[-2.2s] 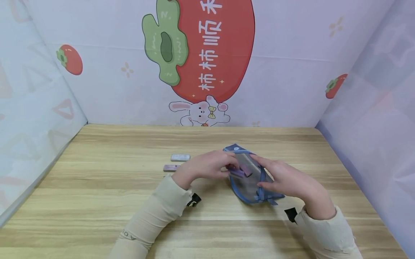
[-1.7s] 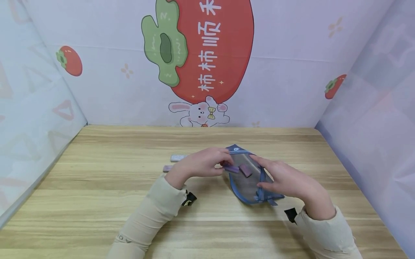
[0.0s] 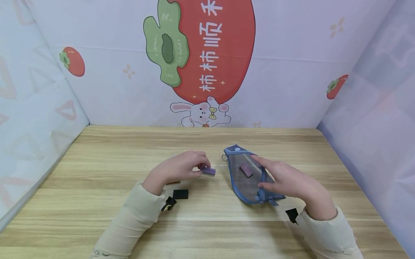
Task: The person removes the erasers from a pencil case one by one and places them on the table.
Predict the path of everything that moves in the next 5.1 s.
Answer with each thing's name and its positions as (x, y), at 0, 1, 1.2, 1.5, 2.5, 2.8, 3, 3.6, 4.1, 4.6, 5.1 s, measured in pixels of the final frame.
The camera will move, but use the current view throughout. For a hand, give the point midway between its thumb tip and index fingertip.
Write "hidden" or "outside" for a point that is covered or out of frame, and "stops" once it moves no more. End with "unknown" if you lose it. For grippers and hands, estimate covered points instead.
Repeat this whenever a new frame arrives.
purple and green eraser: (208, 171) (197, 179) stops
left hand: (206, 173) (194, 180) (193, 182) (192, 183) (190, 181) (190, 180) (190, 180) (194, 175) (200, 176) (204, 179) (209, 182)

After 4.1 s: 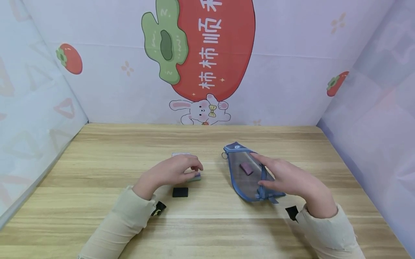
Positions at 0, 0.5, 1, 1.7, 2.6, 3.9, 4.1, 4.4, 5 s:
left hand: (200, 174) (203, 178) (209, 180) (217, 179) (233, 180) (248, 179) stops

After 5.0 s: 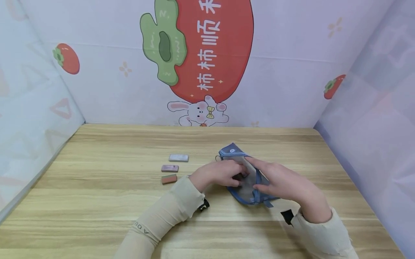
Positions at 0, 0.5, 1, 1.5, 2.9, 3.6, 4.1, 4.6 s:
pink eraser: (242, 176) (241, 182) (239, 185) (239, 188) (239, 188) (231, 183) (225, 181) (221, 179)
left hand: (245, 181) (241, 183) (240, 187) (240, 190) (242, 190) (234, 184) (229, 183) (223, 180)

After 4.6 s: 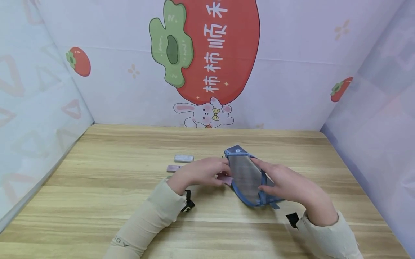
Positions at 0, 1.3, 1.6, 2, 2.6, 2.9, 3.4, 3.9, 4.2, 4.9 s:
pink eraser: (226, 180) (206, 173) (202, 171) (198, 168) stops
left hand: (228, 181) (209, 177) (205, 174) (201, 171) (199, 171) (199, 172) (197, 171) (197, 172) (198, 172) (201, 167)

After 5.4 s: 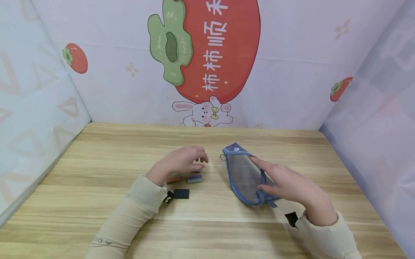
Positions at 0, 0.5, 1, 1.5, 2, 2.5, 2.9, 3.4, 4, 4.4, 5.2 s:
left hand: (206, 167) (209, 168) (217, 169) (225, 172) (231, 174) (240, 178) (246, 181) (251, 186) (257, 192) stops

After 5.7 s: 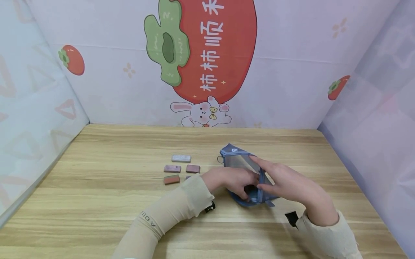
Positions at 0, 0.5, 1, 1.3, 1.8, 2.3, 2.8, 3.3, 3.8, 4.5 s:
blue eraser: hidden hidden (250, 192) (249, 192) (246, 190) (241, 187) (236, 182) (228, 178) (221, 176) (209, 178)
left hand: (255, 197) (253, 197) (253, 196) (252, 195) (249, 193) (245, 189) (240, 185) (231, 181) (224, 179) (212, 180)

